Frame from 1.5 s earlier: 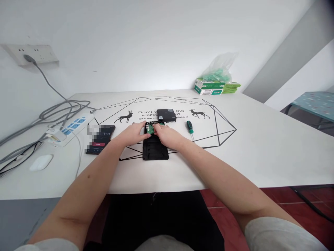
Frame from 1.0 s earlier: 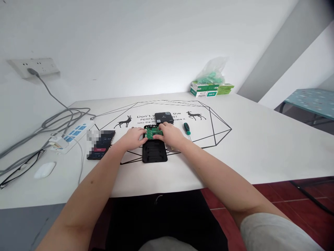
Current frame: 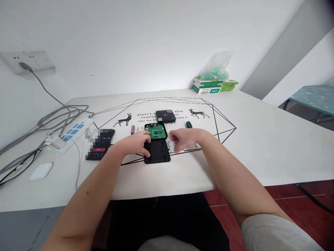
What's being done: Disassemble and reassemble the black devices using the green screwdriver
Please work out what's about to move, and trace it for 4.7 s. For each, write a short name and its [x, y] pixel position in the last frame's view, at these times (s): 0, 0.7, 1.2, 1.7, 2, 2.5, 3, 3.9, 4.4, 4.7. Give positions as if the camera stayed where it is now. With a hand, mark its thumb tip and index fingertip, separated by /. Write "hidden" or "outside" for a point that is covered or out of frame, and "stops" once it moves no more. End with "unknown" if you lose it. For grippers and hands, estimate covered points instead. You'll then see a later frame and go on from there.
silver metal plate: [175, 146] [173, 145] [168, 141] [155, 151] stops
green-handled screwdriver: [189, 126] [189, 126] [189, 126] [189, 126] [189, 126] [189, 126] [183, 124] [172, 120] [171, 116] [171, 117]
left hand: [149, 157]/[149, 146] [151, 156]/[150, 147] [149, 156]/[151, 147] [149, 157]/[149, 151] [149, 156]/[149, 151] [146, 138]/[146, 138] [135, 131]/[138, 129] [140, 128]/[142, 130] [153, 128]/[150, 133] [155, 131]/[151, 135]
right hand: [177, 153]/[176, 141] [176, 153]/[173, 143] [170, 148]/[168, 139] [156, 159]/[157, 152] [155, 160]/[155, 151] [155, 159]/[154, 151] [166, 126]/[168, 123] [174, 107]/[177, 115] [174, 108]/[175, 110] [173, 110]/[173, 111]

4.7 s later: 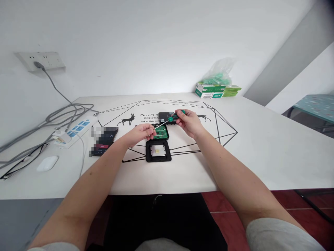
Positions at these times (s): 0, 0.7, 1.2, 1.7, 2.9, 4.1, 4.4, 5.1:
green-handled screwdriver: [174, 118] [173, 120] [172, 121] [172, 121] [153, 128] [158, 128] [157, 128] [160, 126]
left hand: [157, 131]/[153, 135] [156, 136]/[154, 139] [155, 138]/[153, 143] [155, 138]/[152, 143] [150, 147]/[151, 148] [138, 130]/[140, 126] [137, 130]/[139, 125] [137, 131]/[140, 129]
right hand: [176, 111]/[176, 113] [174, 115]/[174, 115] [173, 117]/[171, 113] [172, 118]/[170, 111] [149, 130]/[146, 116] [152, 130]/[157, 118] [158, 127]/[153, 118] [159, 126]/[159, 118]

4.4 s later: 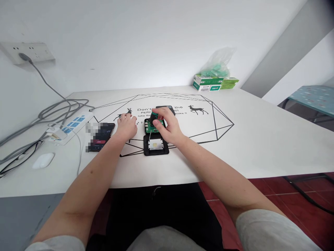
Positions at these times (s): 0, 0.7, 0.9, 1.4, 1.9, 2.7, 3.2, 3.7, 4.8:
green-handled screwdriver: [153, 121] [156, 119] [158, 120] [154, 121] [155, 119] [155, 118] [156, 120] [156, 120] [163, 112]
left hand: [135, 125]/[136, 120] [134, 126]/[137, 124] [134, 126]/[137, 124] [134, 126]/[138, 124] [136, 125]/[137, 127] [137, 125]/[138, 127] [137, 124]/[138, 124] [143, 122]/[143, 126] [148, 126]/[149, 129]
right hand: [155, 121]/[149, 111] [156, 120]/[156, 112] [153, 122]/[158, 114] [156, 120]/[151, 112] [159, 116]/[155, 111] [159, 117]/[153, 111] [154, 120]/[156, 113] [155, 122]/[155, 114] [157, 116]/[164, 102]

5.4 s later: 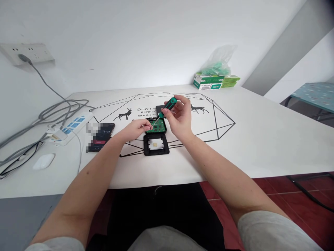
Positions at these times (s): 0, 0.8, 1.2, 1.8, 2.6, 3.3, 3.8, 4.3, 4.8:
green-handled screwdriver: [168, 107] [159, 115] [153, 123] [150, 127] [151, 129] [154, 127] [153, 127] [157, 126] [153, 127]
left hand: [149, 128]/[150, 130] [150, 144]/[150, 143] [149, 149]/[151, 150] [148, 150]/[151, 150] unknown
right hand: [162, 111]/[172, 98] [158, 120]/[160, 102] [153, 129]/[149, 111] [150, 134]/[144, 118] [156, 129]/[147, 121] [152, 130]/[152, 119] [159, 123]/[149, 117] [151, 128]/[158, 119] [159, 123]/[149, 117]

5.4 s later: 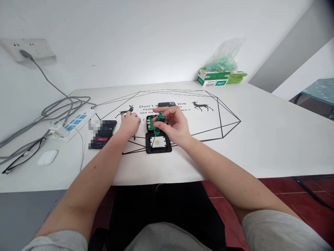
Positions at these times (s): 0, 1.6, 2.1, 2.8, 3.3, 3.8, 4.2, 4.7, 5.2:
green-handled screwdriver: [159, 124] [153, 125] [170, 105] [172, 103] [168, 106] [163, 117] [164, 117] [165, 119] [173, 118]
right hand: [154, 125]/[161, 117] [156, 121]/[150, 115] [165, 110]/[171, 93] [168, 107]/[174, 89] [165, 111]/[166, 93] [161, 122]/[157, 109] [161, 123]/[160, 110] [166, 116]/[158, 110] [161, 119]/[172, 111]

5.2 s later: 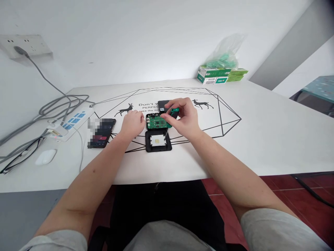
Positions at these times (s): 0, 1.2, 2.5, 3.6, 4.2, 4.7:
green-handled screwdriver: [173, 116] [169, 116] [169, 115] [168, 117] [168, 111] [187, 141]
left hand: [142, 119]/[144, 121] [139, 120]/[140, 121] [140, 118]/[142, 120] [150, 121]/[153, 124] [159, 145]/[161, 140] [161, 132]/[161, 120]
right hand: [161, 117]/[172, 110] [173, 110]/[163, 106] [168, 110]/[167, 107] [165, 113]/[164, 109] [162, 111]/[165, 100] [173, 122]/[174, 116]

